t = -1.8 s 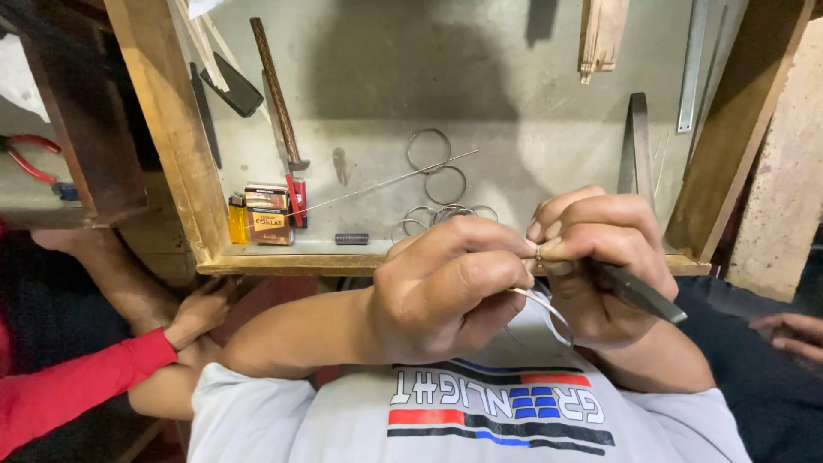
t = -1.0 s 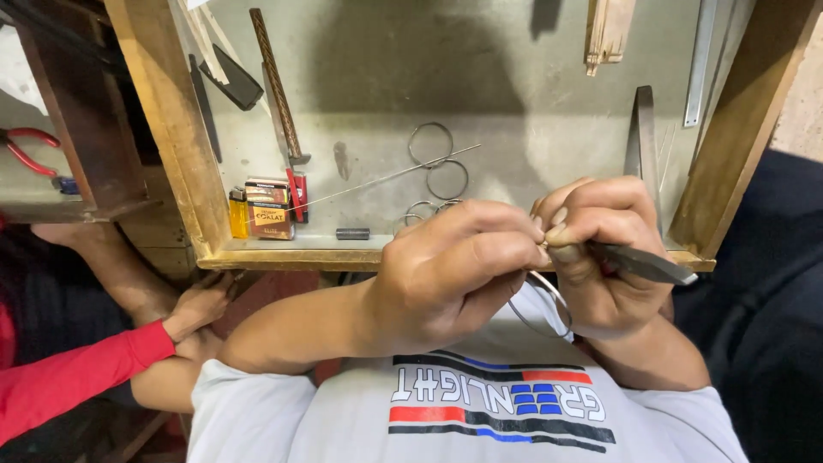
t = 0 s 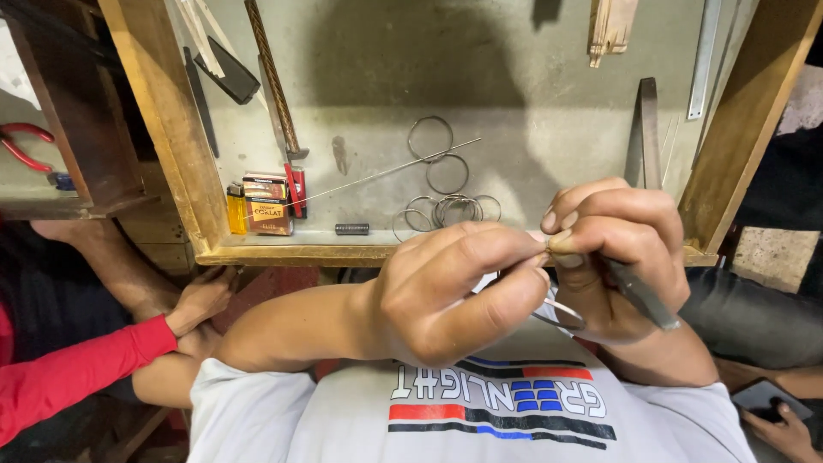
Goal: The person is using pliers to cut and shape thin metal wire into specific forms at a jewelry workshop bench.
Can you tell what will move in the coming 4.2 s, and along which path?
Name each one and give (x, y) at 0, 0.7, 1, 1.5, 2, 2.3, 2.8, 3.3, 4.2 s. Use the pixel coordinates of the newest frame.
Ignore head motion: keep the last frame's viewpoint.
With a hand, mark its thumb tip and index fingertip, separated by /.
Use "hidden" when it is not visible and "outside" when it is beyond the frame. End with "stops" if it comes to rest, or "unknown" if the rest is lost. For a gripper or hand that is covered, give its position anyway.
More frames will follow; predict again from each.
red-handled pliers: (633, 288) (645, 271) (647, 268) (639, 262) (620, 221) (618, 219) (614, 215) (548, 224) (563, 271)
coil of flat silver wire: (553, 306) (554, 309) (554, 314) (555, 312) (545, 281) (525, 267) (489, 253) (489, 238) (488, 206)
left hand: (524, 287)/(533, 272) (521, 283)/(528, 276) (524, 293)/(528, 285) (523, 293)/(526, 289) (503, 260)/(531, 237) (501, 257)/(537, 236) (538, 256)/(546, 241) (489, 225)/(496, 218) (510, 255)/(487, 219)
right hand: (561, 249)/(562, 239) (563, 257)/(556, 239) (569, 263)/(562, 245) (568, 248)/(560, 245) (565, 246)/(549, 240) (568, 251)/(549, 252) (556, 248)/(546, 241) (547, 247)/(549, 215) (551, 267)/(543, 237)

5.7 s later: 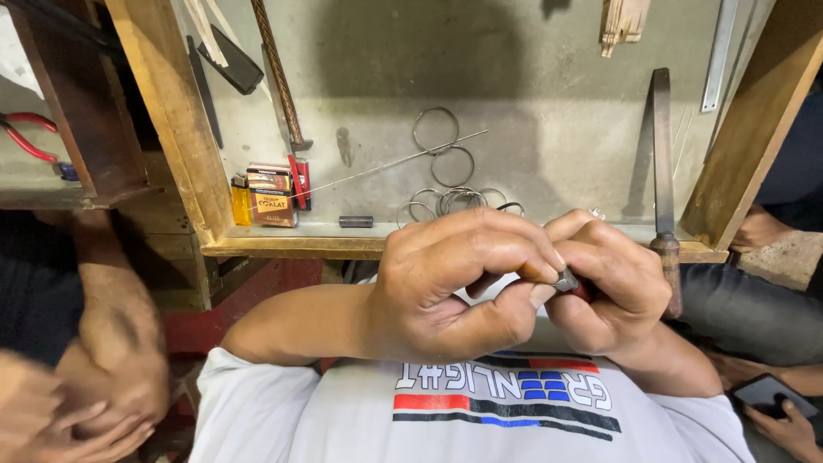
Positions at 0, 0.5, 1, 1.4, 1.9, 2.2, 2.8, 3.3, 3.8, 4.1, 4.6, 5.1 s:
red-handled pliers: (574, 284) (572, 285) (575, 291) (579, 290) (574, 290) (575, 290) (572, 297) (578, 289) (578, 278) (564, 262) outside outside
coil of flat silver wire: (509, 210) (507, 209) (511, 218) (512, 220) (509, 217) (510, 217) (513, 222) (511, 215) (502, 204) (496, 206) (488, 208) (482, 210)
left hand: (535, 280)/(541, 274) (536, 277)/(542, 276) (537, 290)/(544, 286) (542, 294)/(551, 286) (550, 293)/(553, 291) (549, 294)/(552, 293) (544, 299)/(549, 296) (552, 296)/(551, 285) (555, 279)/(548, 270) (537, 252)/(530, 242) (449, 203)/(443, 210) (477, 182)/(483, 193)
right hand: (554, 275)/(542, 258) (555, 276)/(540, 255) (559, 276)/(540, 271) (551, 284)/(534, 275) (538, 293)/(535, 278) (538, 291)/(531, 276) (539, 286)/(543, 291) (553, 282)/(558, 295) (547, 270)/(533, 261) (541, 254)/(523, 247) (722, 35)/outside unknown

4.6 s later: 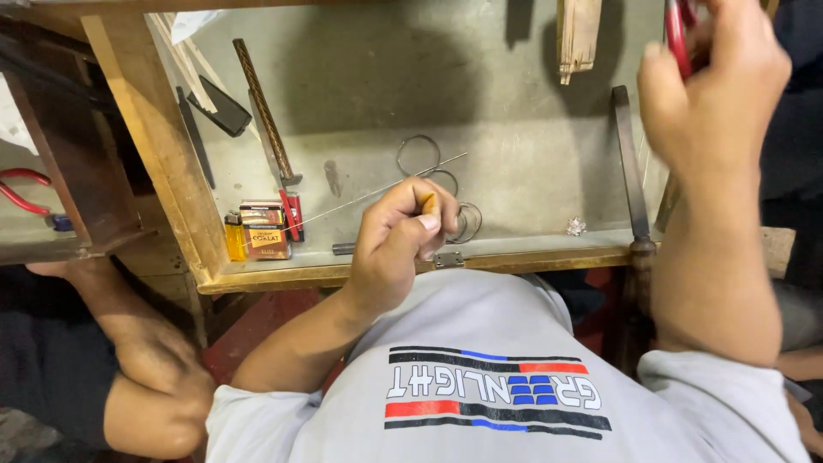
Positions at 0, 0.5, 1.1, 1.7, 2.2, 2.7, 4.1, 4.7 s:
red-handled pliers: (678, 32) (664, 19) outside stops
coil of flat silver wire: (467, 228) (462, 230) (472, 222) (483, 214) (514, 231) (500, 260) (532, 321) (540, 317)
left hand: (432, 225)/(426, 233) (455, 205)/(461, 214) (497, 205)/(496, 216) (470, 216)/(504, 175) (476, 206)/(500, 182) (478, 218)/(507, 208) (509, 277)/(521, 273) (507, 271)/(508, 282)

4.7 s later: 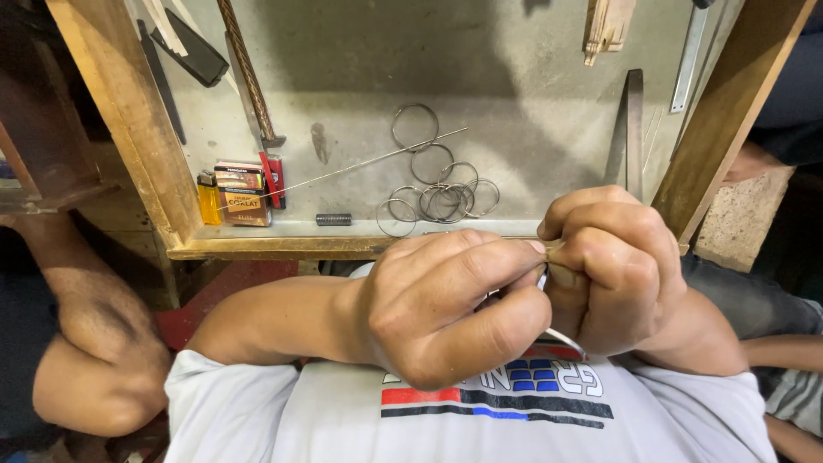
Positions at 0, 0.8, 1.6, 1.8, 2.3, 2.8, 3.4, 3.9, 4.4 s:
red-handled pliers: (702, 3) (702, 3) (702, 3) (702, 3) (702, 3) (702, 3) (810, 2) (673, 238) (667, 248)
coil of flat silver wire: (556, 333) (551, 352) (477, 272) (503, 277) (492, 254) (476, 233) (470, 260) (477, 282) (483, 290)
left hand: (530, 286)/(526, 294) (539, 310)/(534, 305) (520, 243)/(549, 227) (560, 231)/(569, 216) (551, 225)/(549, 209) (524, 183)/(529, 198) (538, 208)/(550, 226) (547, 229)/(557, 241) (554, 252)/(567, 256)
right hand: (566, 250)/(574, 251) (585, 279)/(590, 265) (604, 232)/(583, 238) (602, 230)/(575, 235) (571, 219)/(577, 205) (680, 24)/outside (710, 63)/(740, 10) (623, 259)/(669, 241) (617, 271)/(670, 252)

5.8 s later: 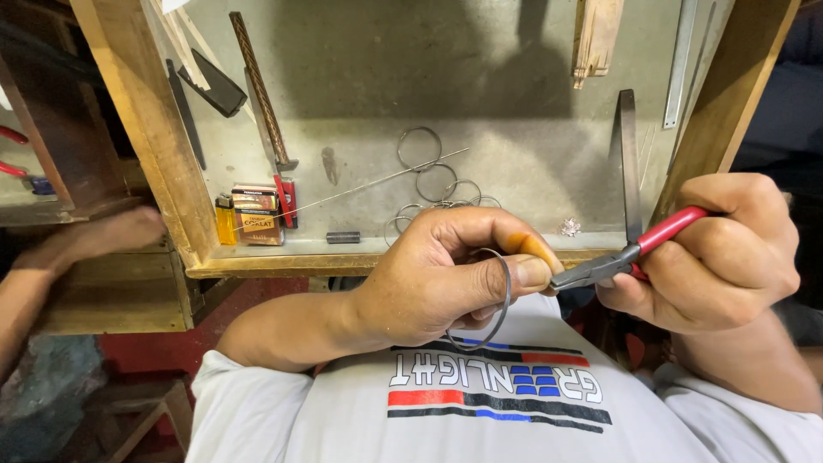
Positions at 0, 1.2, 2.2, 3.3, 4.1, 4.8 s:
red-handled pliers: (630, 256) (618, 255) (615, 241) (621, 246) (617, 243) (614, 247)
coil of flat silver wire: (480, 298) (471, 304) (468, 297) (473, 302) (467, 305) (467, 314)
left hand: (540, 270)/(551, 269) (528, 273)/(541, 266) (523, 248)/(538, 254) (522, 261)/(534, 259) (513, 262)/(526, 260) (510, 269)/(524, 271)
right hand: (611, 277)/(669, 271) (602, 282)/(661, 272) (597, 271)/(639, 261) (611, 269)/(669, 264) stops

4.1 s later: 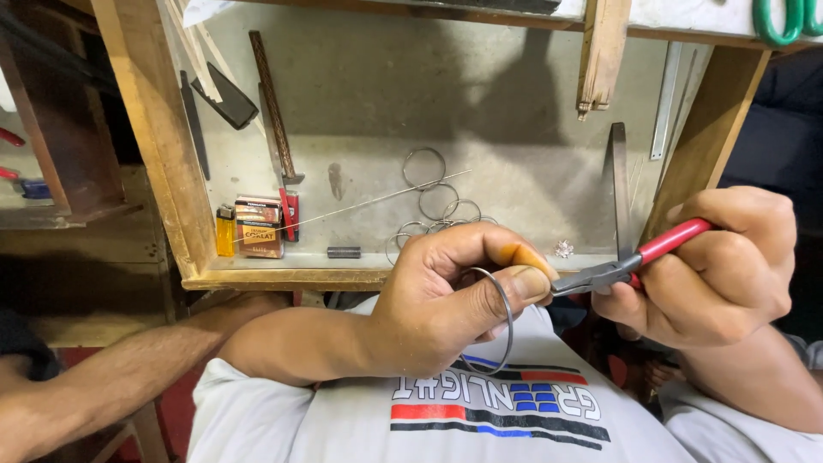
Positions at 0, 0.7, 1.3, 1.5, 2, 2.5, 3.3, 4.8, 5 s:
red-handled pliers: (631, 264) (627, 268) (639, 271) (641, 274) (640, 269) (635, 269) (632, 256) (713, 35) (713, 35)
coil of flat silver wire: (486, 320) (487, 328) (492, 328) (492, 328) (492, 329) (489, 326) (487, 317) (486, 296) (505, 308)
green-handled scissors: (787, 19) (787, 19) (787, 19) (787, 19) (787, 19) (787, 19) (787, 19) (739, 197) (613, 313)
left hand: (532, 279)/(542, 277) (531, 286)/(540, 288) (537, 286)/(546, 282) (538, 287)/(547, 281) (536, 287)/(547, 287) (537, 283)/(546, 283) (532, 271)/(543, 269) (525, 236)/(533, 235) (539, 250)/(539, 254)
right hand: (610, 289)/(666, 283) (608, 295)/(669, 283) (614, 291)/(674, 287) (617, 293)/(675, 291) (614, 297)/(674, 286) (615, 292)/(674, 286) (609, 278)/(664, 266) (692, 226)/(670, 215) (554, 328)/(550, 295)

